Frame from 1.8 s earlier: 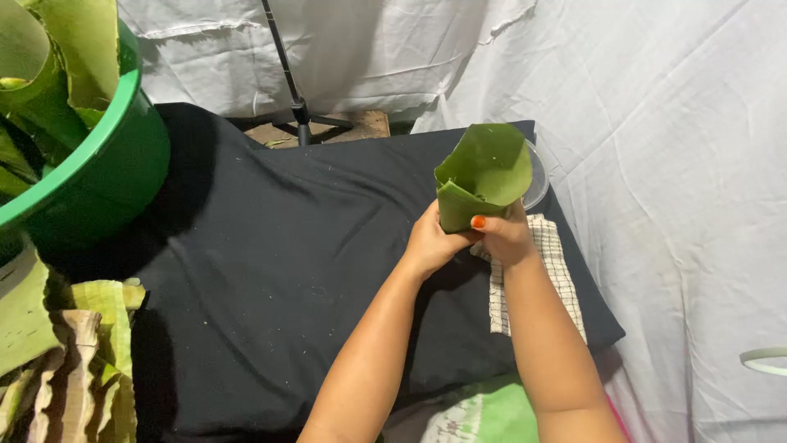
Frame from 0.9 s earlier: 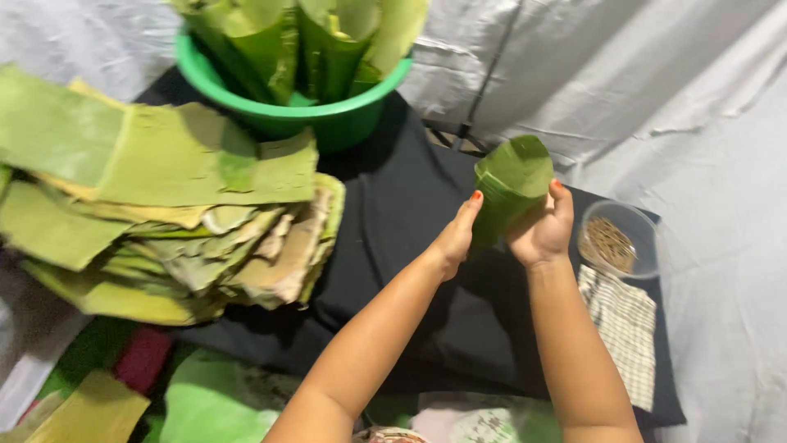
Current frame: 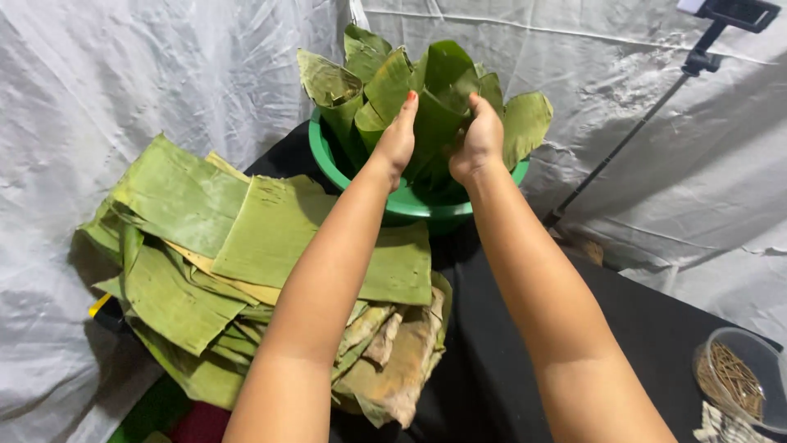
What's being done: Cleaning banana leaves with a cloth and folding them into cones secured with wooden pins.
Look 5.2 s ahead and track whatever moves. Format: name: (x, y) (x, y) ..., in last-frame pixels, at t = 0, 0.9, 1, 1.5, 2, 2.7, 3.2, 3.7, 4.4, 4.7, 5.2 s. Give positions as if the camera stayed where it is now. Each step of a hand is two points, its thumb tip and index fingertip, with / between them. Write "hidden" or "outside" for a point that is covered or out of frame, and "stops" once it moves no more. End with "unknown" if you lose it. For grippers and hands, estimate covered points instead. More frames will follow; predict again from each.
rolled banana leaf cone: (439, 108) (427, 123) (426, 123) (423, 125) (419, 122) (423, 119) (423, 119) (422, 127) (423, 144) stops
flat rectangular banana leaf: (301, 240) (301, 240) (301, 240) (301, 240) (301, 240) (301, 240) (301, 240) (301, 240) (301, 240) (305, 268) (326, 271)
left hand: (408, 95)/(415, 97) (412, 121)/(404, 132) (410, 123)/(402, 133) (407, 126)/(399, 136) (410, 128)/(401, 147) (411, 147)/(392, 147) (412, 152)/(398, 151) (400, 150)/(399, 141) (227, 234)/(208, 224) (243, 267)/(209, 253) (256, 276)/(229, 268)
right hand: (473, 93)/(448, 91) (450, 108)/(458, 97) (439, 118)/(458, 91) (428, 153)/(435, 107) (424, 147)/(433, 125) (420, 140)/(432, 136) (423, 134)/(430, 139) (434, 120)/(440, 120) (367, 243)/(363, 233) (379, 295)/(374, 281) (415, 300)/(425, 278)

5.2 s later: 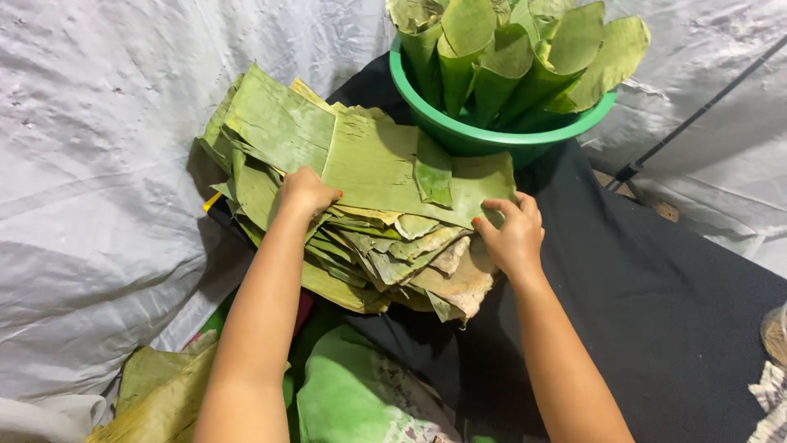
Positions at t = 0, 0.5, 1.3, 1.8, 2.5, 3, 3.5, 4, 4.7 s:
flat rectangular banana leaf: (416, 170) (432, 188) (567, 249) (657, 299) (654, 332) (642, 331) (648, 334) (650, 334) (642, 326)
left hand: (339, 195)/(316, 187) (334, 192)/(331, 191) (433, 237)/(433, 233) (512, 267)/(514, 264) (530, 295)/(528, 294) (527, 296)/(520, 273) (520, 294)/(521, 269) stops
right hand: (476, 222)/(487, 204) (517, 235)/(520, 215) (642, 316)/(647, 296) (725, 385)/(739, 367) (723, 416)/(737, 402) (703, 414)/(719, 392) (630, 375)/(654, 339) (600, 356)/(598, 324) (640, 314)/(665, 298)

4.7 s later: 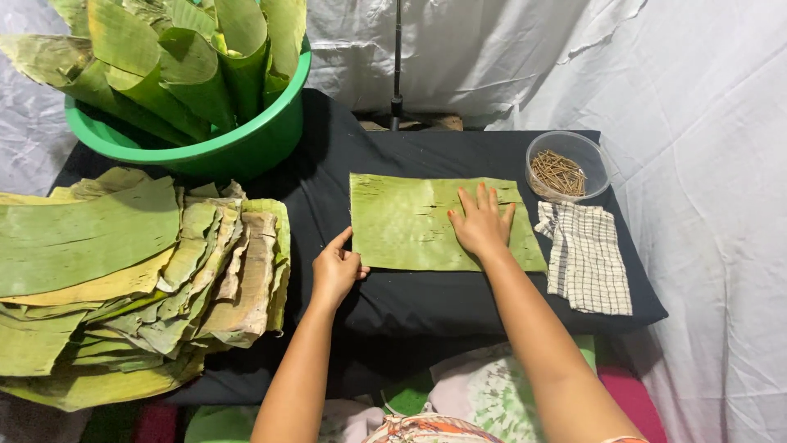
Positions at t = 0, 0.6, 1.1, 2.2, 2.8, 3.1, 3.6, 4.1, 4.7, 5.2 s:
white checkered cloth: (584, 256) (584, 256) (584, 256) (551, 234) (436, 253) (439, 251) (510, 243) (530, 229) (431, 231) (491, 214)
left hand: (355, 255)/(349, 229) (356, 238)/(354, 222) (356, 240)/(352, 219) (353, 237)/(349, 236) (360, 239)/(350, 239) stops
right hand: (450, 212)/(462, 189) (452, 213)/(465, 188) (482, 261)/(494, 234) (558, 234)/(572, 218) (402, 261)/(397, 232) (405, 256)/(399, 228) (476, 237)/(476, 211) (540, 206)/(542, 194) (409, 230)/(410, 203) (470, 212)/(476, 186)

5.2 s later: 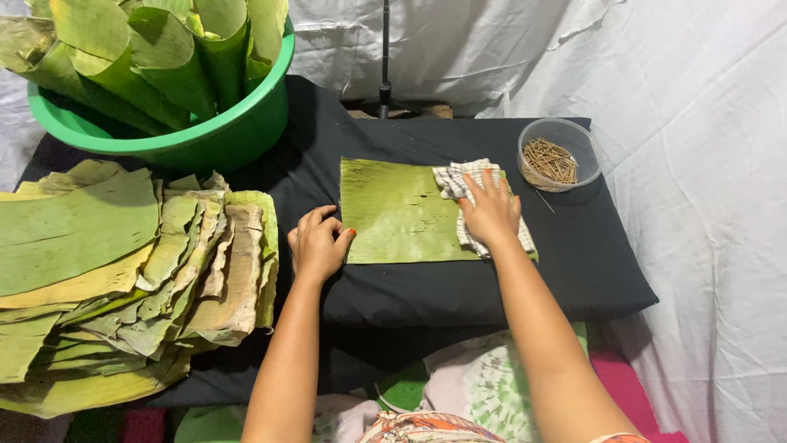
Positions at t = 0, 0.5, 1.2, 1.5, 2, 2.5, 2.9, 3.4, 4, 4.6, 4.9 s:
white checkered cloth: (482, 204) (472, 203) (458, 192) (491, 191) (426, 229) (483, 225) (513, 226) (441, 228) (434, 227) (418, 224) (363, 213)
left hand: (351, 232)/(341, 235) (352, 233)/(341, 236) (353, 232)/(342, 233) (352, 232)/(342, 236) (351, 233)/(341, 236) (351, 230)/(339, 234) (350, 231)/(340, 233) (350, 234)/(340, 236) (349, 231)/(334, 218) (459, 252)/(450, 221) (403, 236)/(395, 211)
right hand: (461, 202)/(467, 175) (460, 208)/(461, 181) (435, 189)/(441, 160) (474, 184)/(477, 162) (402, 235)/(405, 201) (453, 226)/(465, 195) (507, 218)/(511, 204) (441, 209)/(449, 199) (515, 226)/(524, 208) (515, 228)/(512, 219) (517, 229)/(513, 219)

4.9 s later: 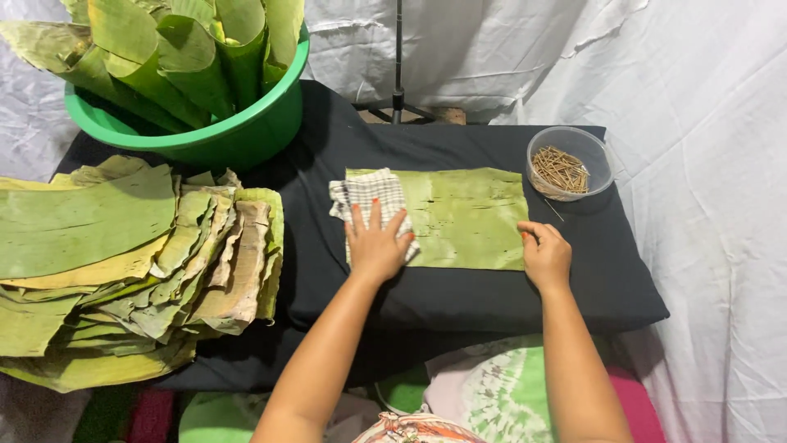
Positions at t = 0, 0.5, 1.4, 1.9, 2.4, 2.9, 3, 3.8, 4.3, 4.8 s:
white checkered cloth: (373, 213) (414, 191) (374, 186) (411, 197) (412, 215) (372, 186) (400, 185) (394, 189) (370, 187) (427, 220)
left hand: (411, 236)/(403, 212) (432, 218)/(428, 198) (399, 198)/(392, 177) (423, 221)/(419, 195) (444, 242)/(437, 213) (383, 200)/(375, 186) (416, 203)/(408, 183) (422, 212)/(409, 186) (383, 206)/(372, 188) (464, 260)/(457, 223)

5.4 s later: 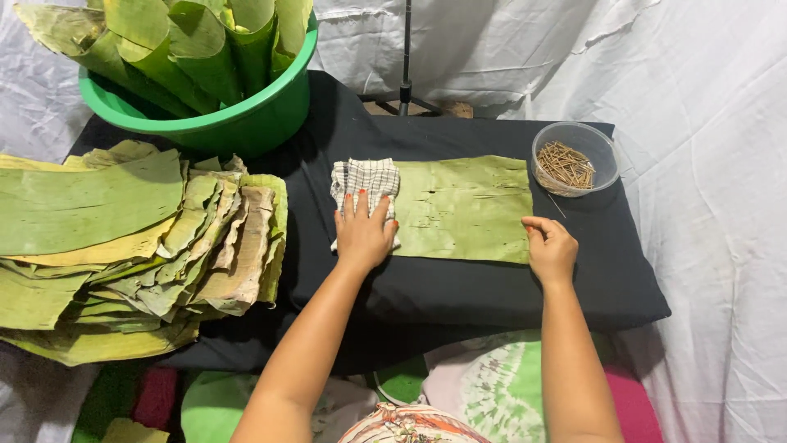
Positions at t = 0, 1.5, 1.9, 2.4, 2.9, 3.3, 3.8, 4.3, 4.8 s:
white checkered cloth: (365, 199) (309, 184) (309, 184) (309, 184) (309, 184) (309, 184) (309, 184) (309, 184) (315, 187)
left hand: (396, 225)/(386, 199) (363, 234)/(374, 223) (356, 232)/(366, 221) (353, 226)/(360, 217) (332, 198)/(338, 192) (343, 171)/(344, 171) (357, 171)/(355, 172) (361, 176)/(355, 180) (337, 221)/(322, 204)
right hand: (532, 227)/(527, 217) (549, 229)/(542, 215) (545, 267)/(540, 242) (555, 250)/(546, 238) (585, 203)/(590, 191) (540, 163)/(545, 150) (528, 169)/(526, 154) (522, 216)/(524, 205) (528, 224)/(526, 217)

